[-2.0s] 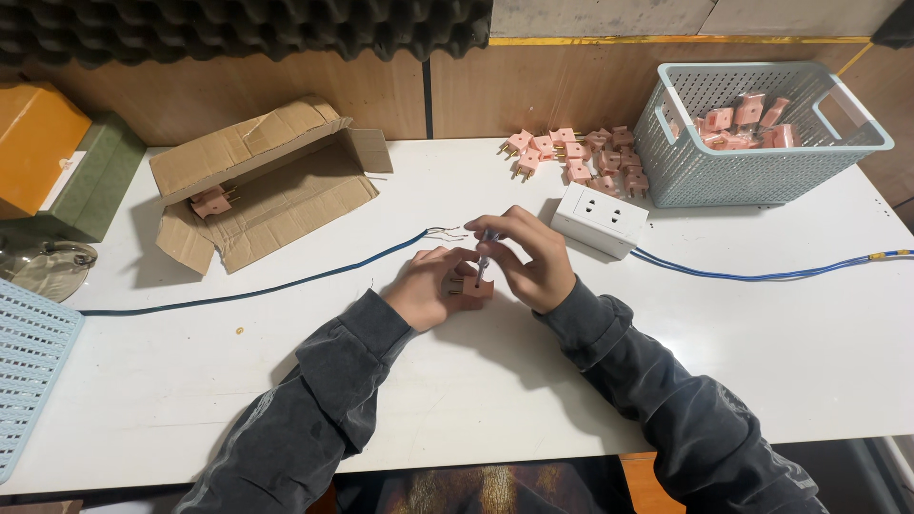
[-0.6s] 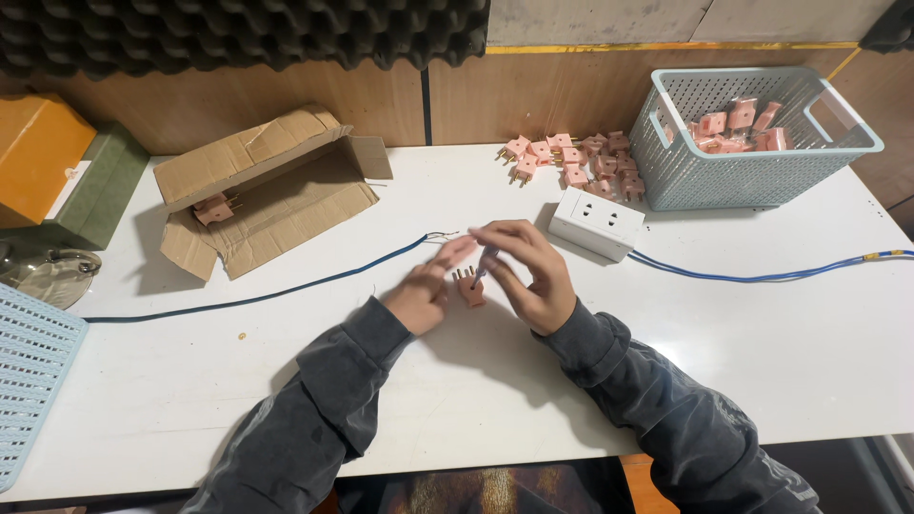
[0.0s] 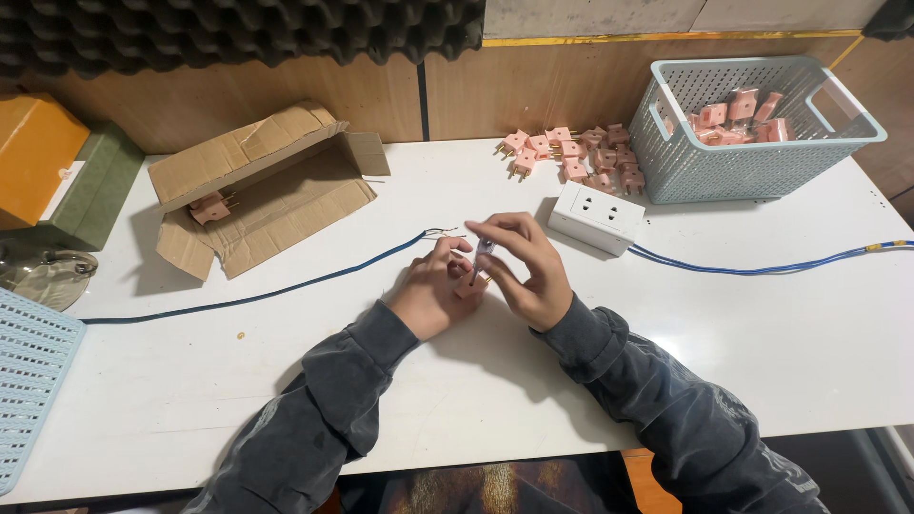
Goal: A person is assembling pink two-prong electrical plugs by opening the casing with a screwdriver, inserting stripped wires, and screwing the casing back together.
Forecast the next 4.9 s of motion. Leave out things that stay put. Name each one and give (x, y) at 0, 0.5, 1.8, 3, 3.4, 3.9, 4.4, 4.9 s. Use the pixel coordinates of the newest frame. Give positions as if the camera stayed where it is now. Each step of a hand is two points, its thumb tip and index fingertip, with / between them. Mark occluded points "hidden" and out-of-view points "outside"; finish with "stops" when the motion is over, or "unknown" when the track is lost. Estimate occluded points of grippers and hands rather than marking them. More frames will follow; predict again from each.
clear-handled screwdriver: (480, 258) (482, 257) (530, 224) (539, 228) (531, 225) (535, 219) (557, 211) (582, 202)
pink plug body with prongs: (468, 286) (472, 285) (462, 256) (495, 251) (481, 239) (412, 222) (415, 233) (432, 242)
pink plug cover: hidden hidden hidden (451, 264) (451, 264) (451, 264) (466, 253) (483, 239)
left hand: (483, 299)/(468, 256) (478, 301)/(473, 254) (469, 270)/(455, 227) (462, 277)/(456, 247) (480, 250)/(479, 265) (405, 215)/(417, 208) (431, 233)/(415, 213) (454, 252)/(444, 230)
right hand: (483, 254)/(474, 222) (479, 259)/(476, 220) (504, 239)/(502, 236) (510, 244)/(518, 252) (497, 235)/(495, 245) (520, 229)/(523, 189) (488, 261)/(485, 256) (560, 197)/(553, 188)

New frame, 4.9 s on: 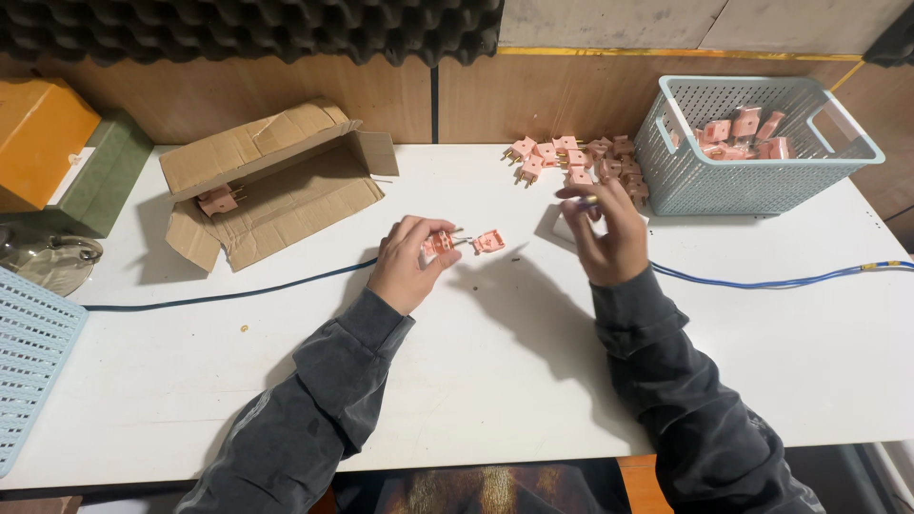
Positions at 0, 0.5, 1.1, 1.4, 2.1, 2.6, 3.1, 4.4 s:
clear-handled screwdriver: (590, 208) (521, 248) (556, 193) (557, 202) (516, 259) (510, 267) (504, 267) (500, 269)
pink plug body with prongs: (438, 243) (431, 237) (465, 298) (480, 275) (475, 294) stops
left hand: (460, 253)/(450, 231) (452, 247)/(437, 222) (483, 322)/(478, 291) (499, 291)/(493, 266) (486, 308)/(481, 283) stops
right hand: (568, 202)/(561, 193) (522, 255)/(528, 241) (570, 201)/(571, 179) (561, 205)/(567, 186) (517, 255)/(517, 233) (505, 275)/(504, 235) (497, 265)/(489, 243) (502, 263)/(495, 248)

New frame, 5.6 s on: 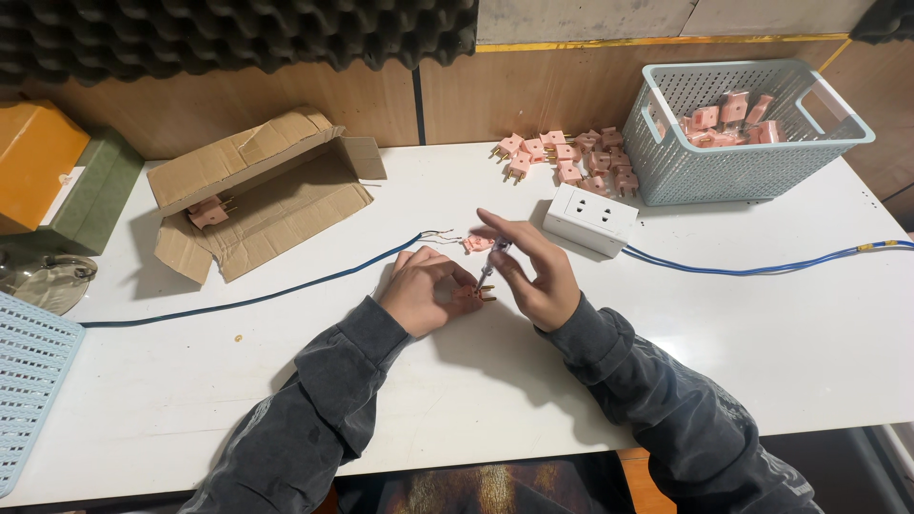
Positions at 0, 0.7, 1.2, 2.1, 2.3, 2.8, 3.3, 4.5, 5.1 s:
clear-handled screwdriver: (490, 263) (504, 251) (495, 260) stops
right hand: (489, 251)/(480, 210) (505, 237)/(510, 201) (495, 250)/(499, 219) (490, 254)/(489, 224) (486, 261)/(487, 230) (498, 250)/(487, 224) (493, 253)/(489, 218) (501, 244)/(506, 220) (506, 246)/(501, 222)

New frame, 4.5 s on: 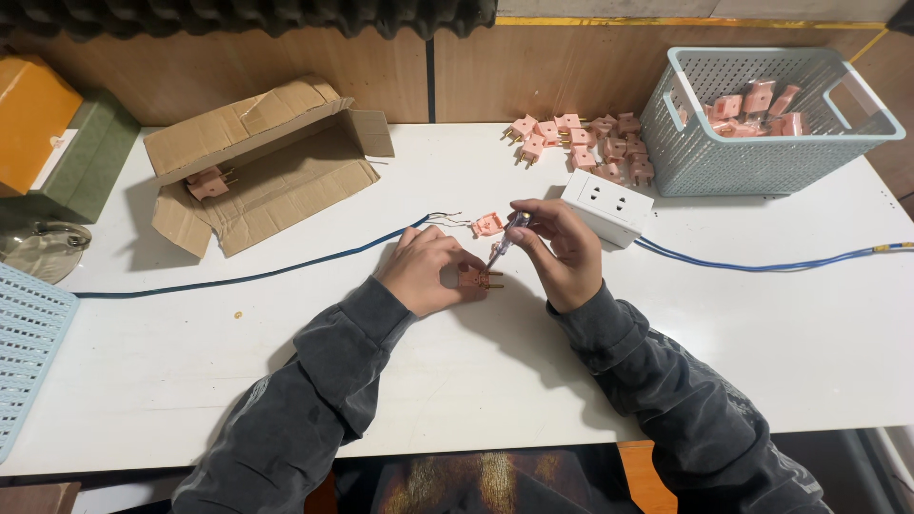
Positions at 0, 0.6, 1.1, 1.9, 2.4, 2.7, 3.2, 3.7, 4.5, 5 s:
right hand: (514, 229)/(520, 204) (519, 231)/(516, 206) (520, 233)/(511, 209) (522, 232)/(512, 187) (513, 233)/(509, 193) (510, 238)/(509, 206) (504, 242)/(499, 218) (504, 250)/(496, 222) (512, 243)/(500, 217) (517, 238)/(512, 207)

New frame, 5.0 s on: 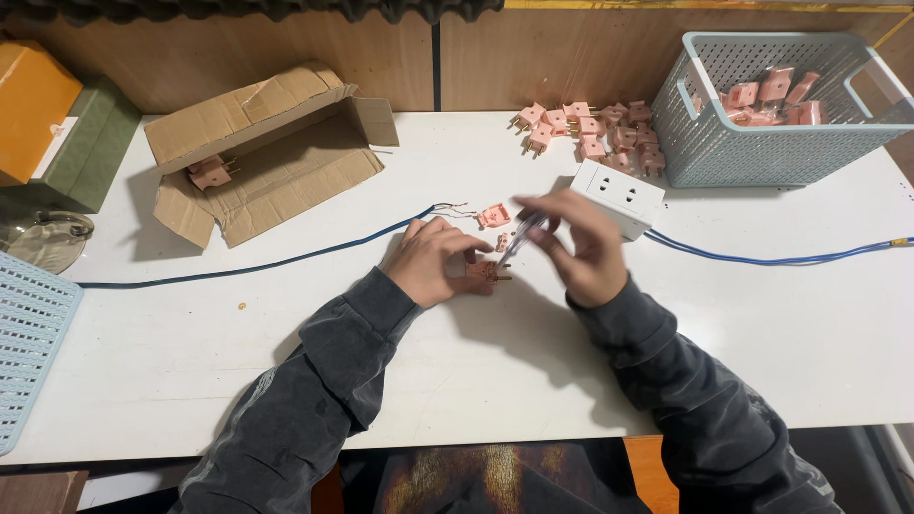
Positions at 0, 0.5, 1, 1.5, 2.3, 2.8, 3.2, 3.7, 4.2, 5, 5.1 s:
clear-handled screwdriver: (520, 238) (549, 196) (532, 208) (534, 201) stops
dark blue cable with stripped wires: (269, 264) (261, 267) (259, 272) (261, 273) (252, 274) (255, 269) (260, 267) (260, 275) stops
left hand: (497, 294)/(488, 254) (432, 207)/(422, 217) (449, 236)/(440, 234) (455, 219)/(454, 231) (463, 223)/(458, 228) (471, 236)/(467, 243) (471, 230)/(464, 241) (473, 289)/(460, 256) (472, 282)/(455, 256) stops
right hand: (524, 229)/(519, 198) (560, 204)/(558, 196) (546, 223)/(544, 206) (497, 238)/(497, 232) (489, 239)/(492, 237) (492, 229)/(492, 223) (493, 224)/(488, 227) (505, 265)/(506, 256) (498, 264)/(502, 261) (496, 254)/(497, 252) (497, 254)/(496, 249)

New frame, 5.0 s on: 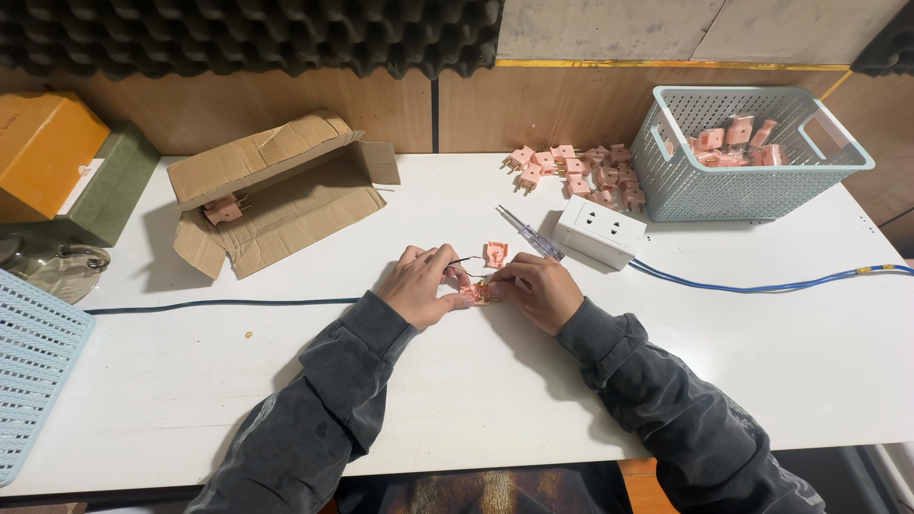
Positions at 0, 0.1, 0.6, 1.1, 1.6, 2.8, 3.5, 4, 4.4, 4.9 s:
brass plug prong: hidden hidden (488, 277) (484, 270) (485, 269) (484, 273) (505, 254) (495, 263) (494, 270) (488, 279)
left hand: (470, 303)/(452, 279) (471, 304)/(452, 279) (473, 278)/(452, 275) (475, 274)/(452, 269) (472, 271)/(453, 270) (475, 273)/(446, 267) (473, 258)/(469, 274) (474, 265)/(471, 281) (477, 284)/(472, 286) (474, 282)/(466, 289)
right hand: (493, 283)/(494, 280) (495, 283)/(493, 278) (492, 279)/(486, 274) (490, 274)/(483, 267) (489, 272)/(485, 264) (487, 274)/(481, 264) (507, 256)/(508, 249) (500, 263)/(500, 255) (495, 274)/(495, 265) (492, 283)/(491, 273)

